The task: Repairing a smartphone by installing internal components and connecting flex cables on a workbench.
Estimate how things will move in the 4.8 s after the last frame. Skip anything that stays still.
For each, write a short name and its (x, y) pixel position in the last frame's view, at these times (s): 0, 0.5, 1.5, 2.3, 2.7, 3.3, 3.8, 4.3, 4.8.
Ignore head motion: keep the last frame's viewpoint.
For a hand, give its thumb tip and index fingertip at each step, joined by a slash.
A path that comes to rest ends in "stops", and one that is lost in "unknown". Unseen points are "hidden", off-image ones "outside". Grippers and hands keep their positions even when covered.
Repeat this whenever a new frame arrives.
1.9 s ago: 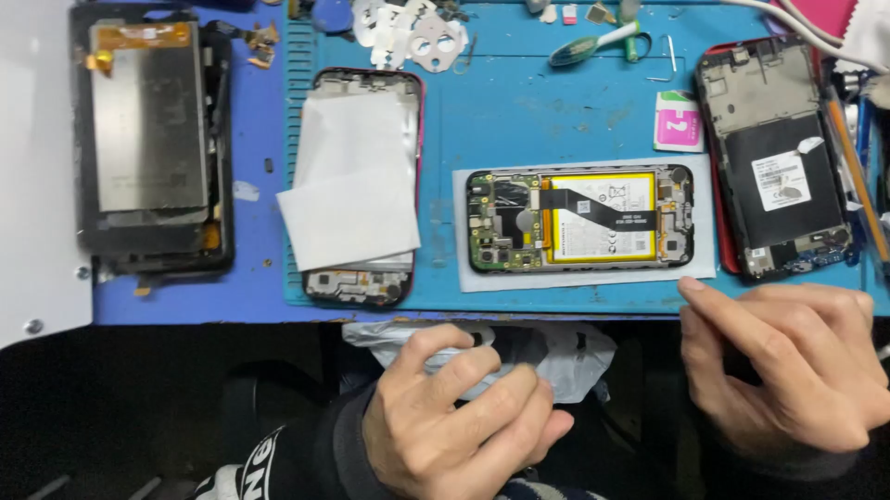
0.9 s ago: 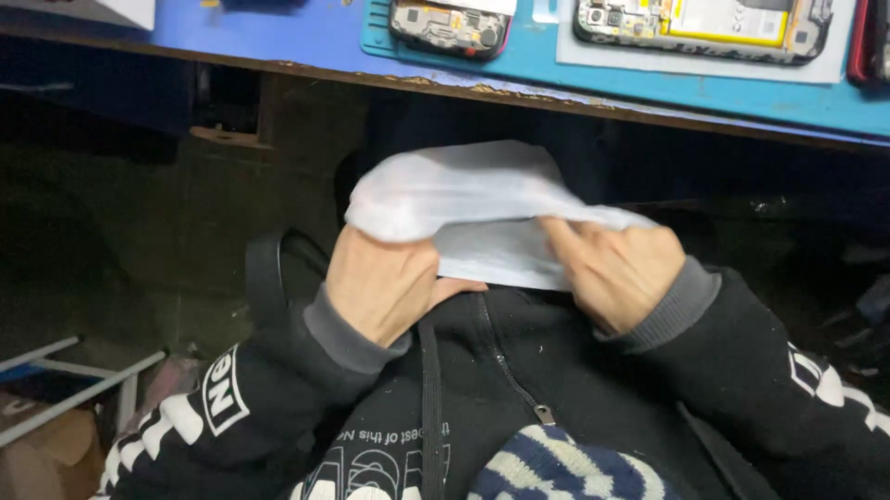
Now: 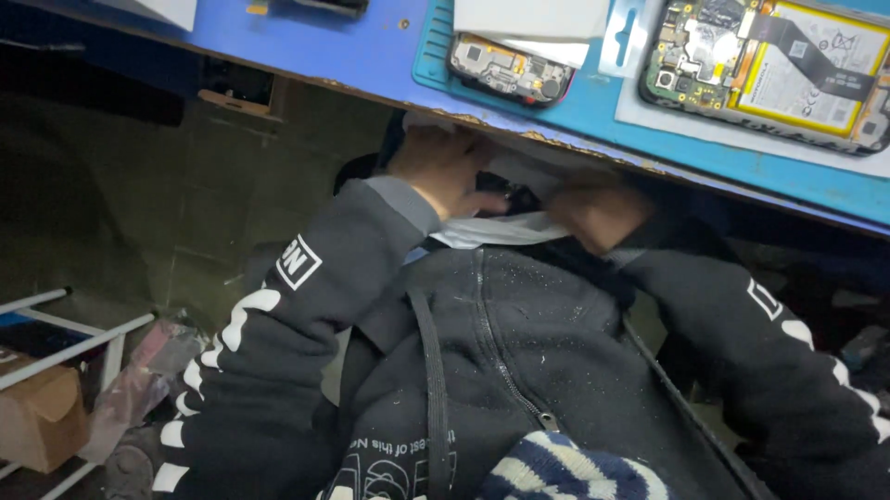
white plastic bag: (508, 192) (494, 186) (520, 250) (575, 281) (549, 265) (547, 257) (581, 256) (573, 251) (546, 222)
small green circuit board: hidden hidden (505, 253) (821, 74) (811, 78) stops
round fingerprint sensor with orange flex cable: hidden hidden (513, 258) (513, 258) (513, 258) hidden hidden (566, 260) (681, 244)
left hand: (498, 204)/(484, 152) (489, 177)/(453, 183) (518, 216)/(487, 226) (547, 242)/(495, 252) (557, 216)/(510, 235) (556, 211)/(516, 228) (558, 213)/(520, 225) (570, 227)/(541, 233) (531, 199)/(531, 174)
right hand: (561, 223)/(553, 213) (554, 216)/(541, 191) (553, 269)/(515, 238) (823, 164)/(810, 140) (560, 271)/(561, 253) (531, 253)/(546, 239) (559, 259)/(560, 240) (570, 260)/(576, 249) (706, 244)/(688, 239)

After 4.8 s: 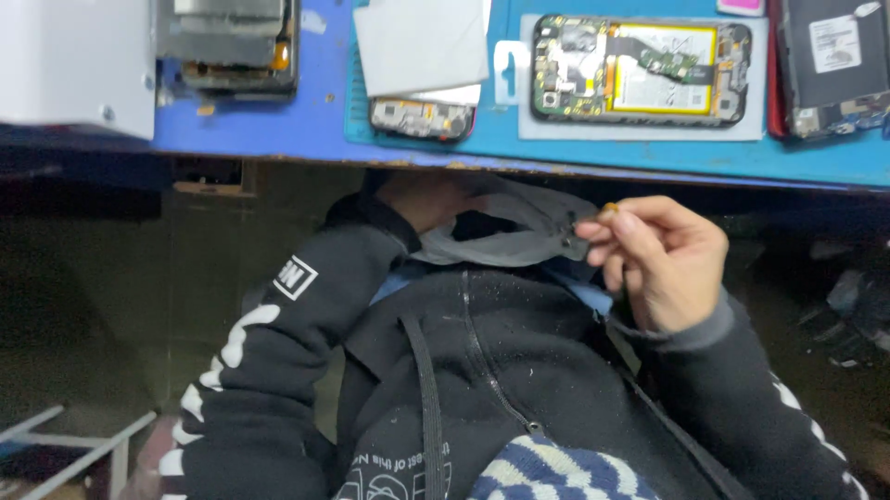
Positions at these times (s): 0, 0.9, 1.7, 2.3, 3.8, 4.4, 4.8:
white plastic bag: (498, 222) (536, 243) (530, 298) hidden (594, 213) stops
round fingerprint sensor with orange flex cable: (591, 222) (876, 72) (826, 35) (718, 56) outside (683, 24) (677, 36)
left hand: (481, 204)/(478, 181) (378, 358)/(402, 332) (464, 299)/(489, 260) (700, 115)/(704, 2) (666, 82)/(673, 21) (624, 42)/outside (591, 97)/(629, 37)
right hand: (624, 215)/(610, 213) outside/(881, 102) (858, 66)/(827, 78) (736, 101)/(730, 102) (762, 88)/(744, 23) (703, 103)/(696, 81) (703, 91)/(693, 77)

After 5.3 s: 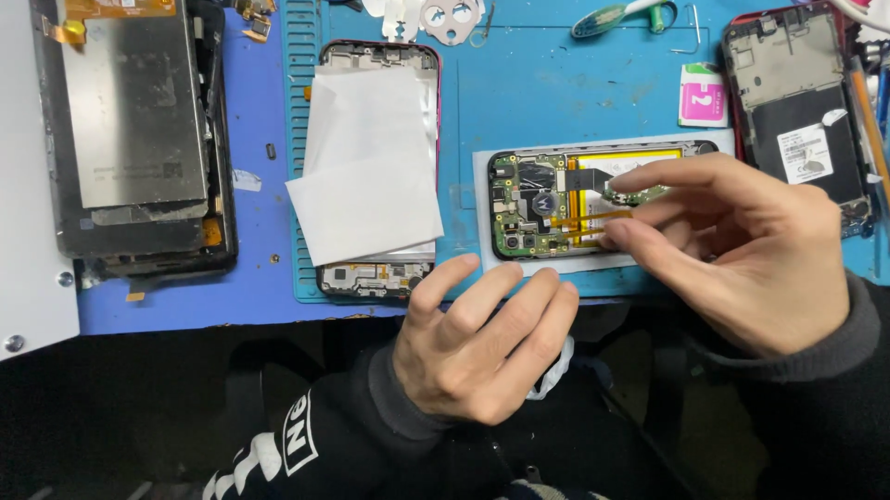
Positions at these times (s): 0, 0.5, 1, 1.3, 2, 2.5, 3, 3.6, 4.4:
small green circuit board: (633, 193) (633, 193) (633, 193) (633, 193) (633, 193) (633, 193) (633, 193) (633, 193) (770, 197)
round fingerprint sensor with orange flex cable: (573, 218) (574, 224) (575, 225) (574, 226) (575, 231) (575, 233) (578, 236) (587, 238) hidden
left hand: (538, 317)/(566, 289) (523, 283)/(547, 259) (526, 276)/(548, 254) (536, 263)/(550, 245) (522, 275)/(540, 268) (537, 275)/(557, 252) (546, 278)/(553, 253) (538, 296)/(551, 256) (670, 258)/(676, 165)
right hand: (625, 235)/(625, 184) (618, 230)/(626, 197) (615, 232)/(624, 204) (615, 239)/(622, 206) (614, 243)/(622, 210) (613, 248)/(622, 215) (653, 245)/(668, 210) (670, 223)/(682, 183) (781, 211)/(839, 164)

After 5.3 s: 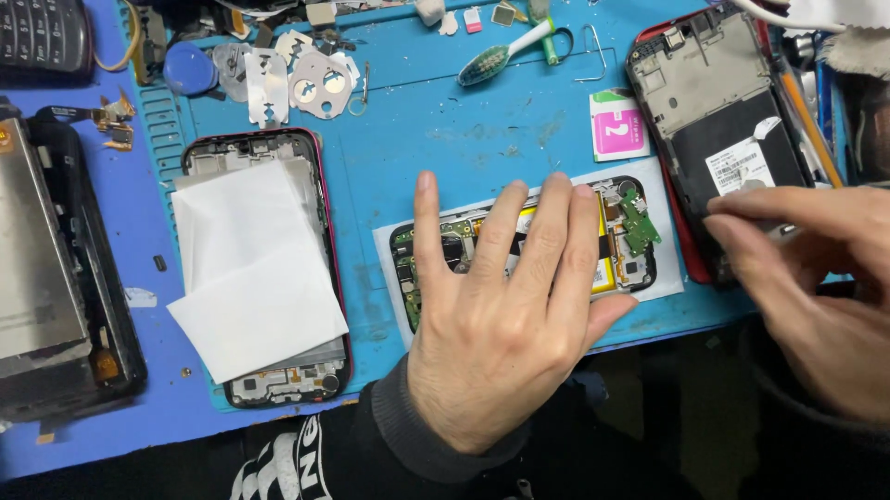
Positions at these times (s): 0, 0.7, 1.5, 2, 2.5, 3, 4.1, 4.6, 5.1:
small green circuit board: (637, 222) (633, 217) (642, 219) (629, 221) (621, 214) stops
right hand: (718, 231)/(715, 200) (650, 240)/(657, 191) (675, 247)/(669, 237) (668, 259)/(660, 239) (651, 271)/(635, 228) (648, 255)/(643, 217) (654, 252)/(633, 224) (643, 245)/(653, 203) (648, 227)/(663, 215)

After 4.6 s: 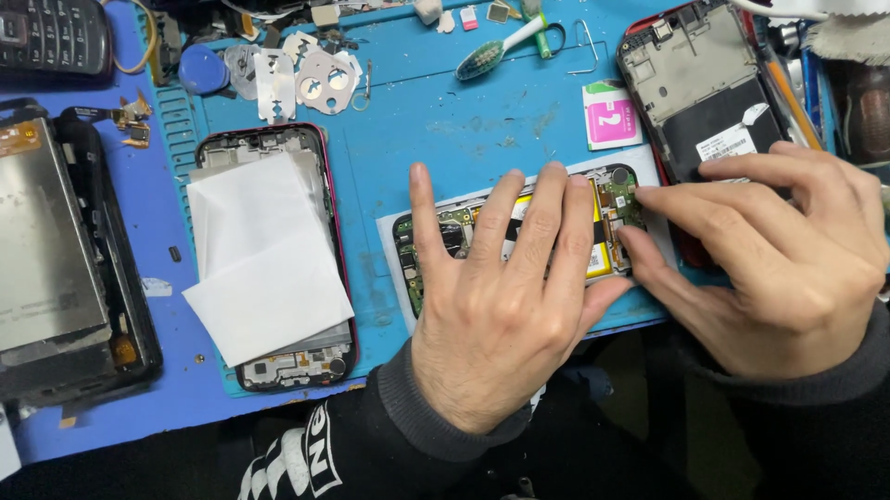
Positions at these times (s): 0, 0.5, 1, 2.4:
small green circuit board: (623, 203) (622, 202) (632, 231) (632, 231)
left hand: (619, 283)/(575, 184) (615, 286)/(574, 180) (618, 285)/(579, 184) (551, 498)/(564, 499)
right hand: (642, 229)/(649, 186) (646, 212)/(660, 199) (686, 245)/(692, 231) (683, 350)/(688, 335)

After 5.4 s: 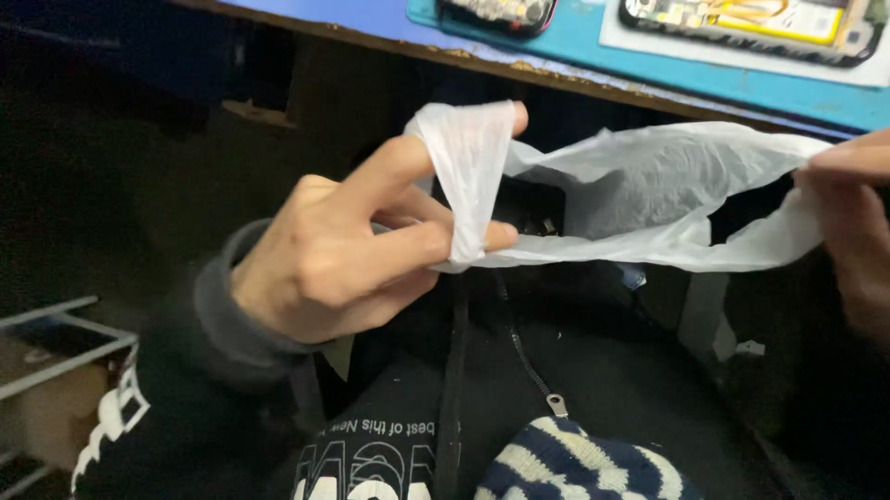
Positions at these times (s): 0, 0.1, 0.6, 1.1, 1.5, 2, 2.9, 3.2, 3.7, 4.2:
white plastic bag: (598, 194) (589, 194) (508, 239) (580, 259) (611, 239) (672, 202) stops
small green circuit board: (815, 35) (815, 35) (815, 35) (815, 35) (815, 35) (815, 35) (815, 35) (827, 21) (847, 5) outside
left hand: (452, 249)/(455, 234) (464, 265)/(451, 253) (471, 236)/(456, 175) (510, 265)/(547, 247) outside outside outside outside outside outside
right hand: (823, 197)/(811, 192) (798, 188)/(812, 166) (533, 302)/(529, 284) (714, 237)/(717, 185) (870, 57)/outside (847, 61)/(866, 7) (848, 44)/outside (846, 19)/outside (859, 11)/outside outside

